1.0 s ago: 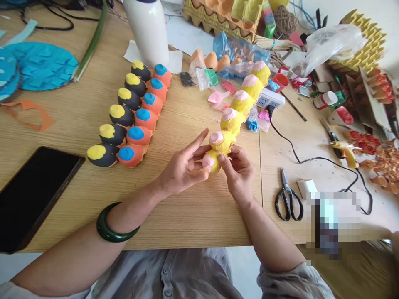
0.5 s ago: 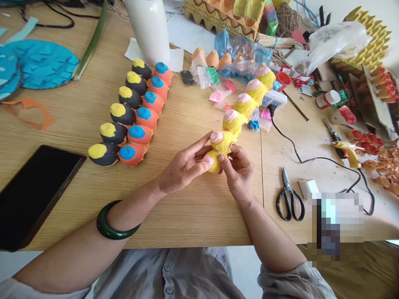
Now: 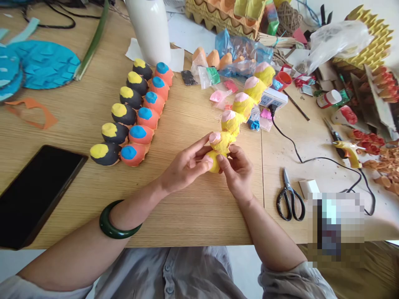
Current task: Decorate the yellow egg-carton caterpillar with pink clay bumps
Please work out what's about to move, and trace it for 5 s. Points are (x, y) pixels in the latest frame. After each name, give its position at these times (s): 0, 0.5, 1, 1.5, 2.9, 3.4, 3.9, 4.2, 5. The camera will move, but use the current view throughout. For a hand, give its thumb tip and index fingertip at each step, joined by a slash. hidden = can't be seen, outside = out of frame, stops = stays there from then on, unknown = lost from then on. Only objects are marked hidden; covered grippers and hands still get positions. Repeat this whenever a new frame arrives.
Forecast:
yellow egg-carton caterpillar with pink bumps: (237, 115) (235, 117) (230, 123) (231, 129) (230, 129) (232, 130) (235, 124) (232, 124) (231, 121)
left hand: (216, 160)/(220, 131) (219, 163)/(219, 132) (219, 175)/(221, 127) (219, 171)/(220, 129) (219, 168)/(217, 129) (220, 166)/(220, 130) (217, 156)/(218, 131) (217, 161)/(222, 135) (218, 163)/(225, 142)
right hand: (217, 156)/(221, 148) (218, 153)/(221, 148) (227, 148)/(226, 145) (227, 151)/(225, 147) (227, 151)/(229, 149) (227, 151)/(229, 149) (226, 152)/(228, 150) (223, 154)/(226, 151) (220, 154)/(222, 154)

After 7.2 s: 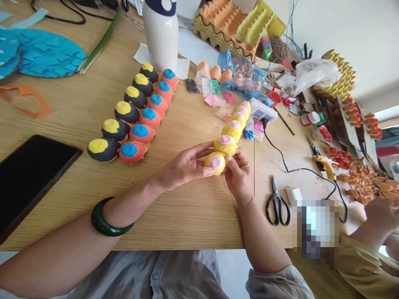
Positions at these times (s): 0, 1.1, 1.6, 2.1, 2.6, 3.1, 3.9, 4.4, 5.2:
yellow egg-carton caterpillar with pink bumps: (231, 135) (232, 135) (230, 135) (229, 136) (230, 136) (230, 137) (234, 133) (238, 126) (236, 121)
right hand: (226, 155)/(227, 154) (228, 156)/(228, 153) (227, 155)/(226, 154) (226, 155)/(226, 154) (226, 154)/(225, 154) (226, 155)/(226, 154) (228, 156)/(226, 155) (223, 158)/(223, 157) (219, 159)/(216, 156)

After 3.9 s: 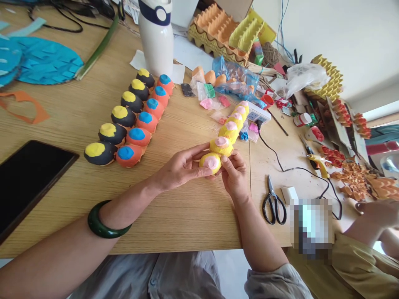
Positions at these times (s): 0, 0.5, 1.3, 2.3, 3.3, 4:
yellow egg-carton caterpillar with pink bumps: (228, 135) (232, 128) (229, 123) (205, 129) (195, 126) (204, 124)
left hand: (215, 172)/(222, 142) (213, 166)/(220, 146) (213, 170)/(218, 149) (207, 152)/(200, 138) (202, 143)/(195, 134) (207, 157)/(202, 136)
right hand: (222, 157)/(222, 156) (219, 159)/(218, 158) (215, 160)/(212, 157) (221, 149)/(212, 153) (200, 172)/(201, 146) (215, 154)/(206, 151)

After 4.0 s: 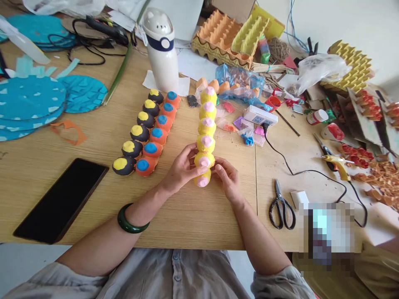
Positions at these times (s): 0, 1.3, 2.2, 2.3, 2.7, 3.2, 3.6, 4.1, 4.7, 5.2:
yellow egg-carton caterpillar with pink bumps: (206, 136) (216, 137) (216, 137) (216, 138) (211, 143) (211, 147) (211, 148) (205, 141) stops
left hand: (209, 168)/(205, 147) (213, 171)/(214, 151) (212, 173)/(214, 150) (212, 171)/(215, 151) (213, 165)/(214, 153) (215, 180)/(218, 150) (217, 186)/(220, 152) (210, 170)/(211, 147) (212, 170)/(212, 146) (216, 176)/(211, 141)
right hand: (217, 164)/(210, 160) (215, 168)/(214, 160) (215, 167)/(214, 160) (216, 166)/(215, 160) (216, 164)/(215, 160) (219, 161)/(214, 160) (218, 161)/(214, 161) (212, 178)/(214, 148) (220, 172)/(215, 148) (225, 159)/(217, 155)

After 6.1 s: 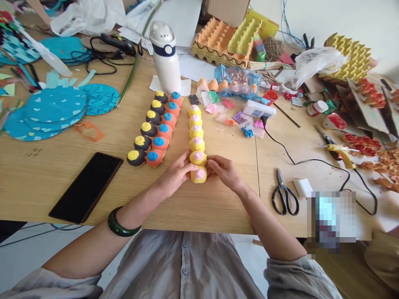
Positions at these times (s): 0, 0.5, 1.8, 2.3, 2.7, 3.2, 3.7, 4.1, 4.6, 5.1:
small clear bag of light pink clay: (213, 109) (213, 109) (212, 97) (201, 166) (219, 175) (223, 180) (231, 181) (228, 182) (237, 181) (227, 184)
left hand: (203, 166)/(204, 152) (194, 153)/(188, 153) (176, 153)/(180, 145) (210, 177)/(209, 156) (229, 188)/(226, 185) (230, 183)/(228, 189) (228, 183)/(228, 187) (225, 184)/(224, 189) (229, 175)/(230, 174) (221, 168)/(225, 167)
right hand: (204, 159)/(203, 161) (222, 149)/(217, 149) (222, 96)/(223, 100) (214, 163)/(212, 163) (234, 180)/(228, 176) (228, 191)/(227, 186) (241, 185)/(241, 190) (238, 188)/(229, 185) (242, 184)/(234, 180) (223, 193)/(221, 187)

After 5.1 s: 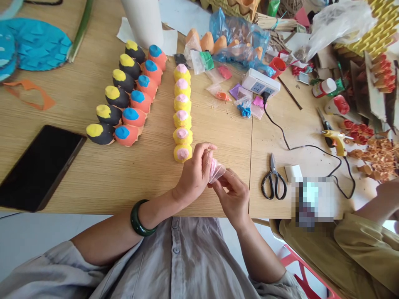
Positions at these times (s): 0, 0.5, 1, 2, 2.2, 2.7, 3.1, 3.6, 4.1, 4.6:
tiny pinch of pink clay: hidden hidden hidden (228, 177) (229, 176) (227, 173) (239, 168) (230, 173) hidden hidden
left hand: (210, 151)/(215, 149) (210, 161)/(220, 151) (212, 156)/(219, 158) (213, 156)/(217, 158) (213, 156)/(217, 159) (214, 156)/(218, 158) (211, 153)/(215, 156) (214, 153)/(217, 157) stops
right hand: (211, 178)/(209, 173) (212, 176)/(208, 178) (219, 171)/(216, 173) (230, 172)/(228, 171) (236, 167)/(226, 171) (231, 171)/(224, 172) (238, 169)/(236, 163) (228, 174)/(229, 172) (221, 174)/(218, 171) (219, 175)/(217, 177)

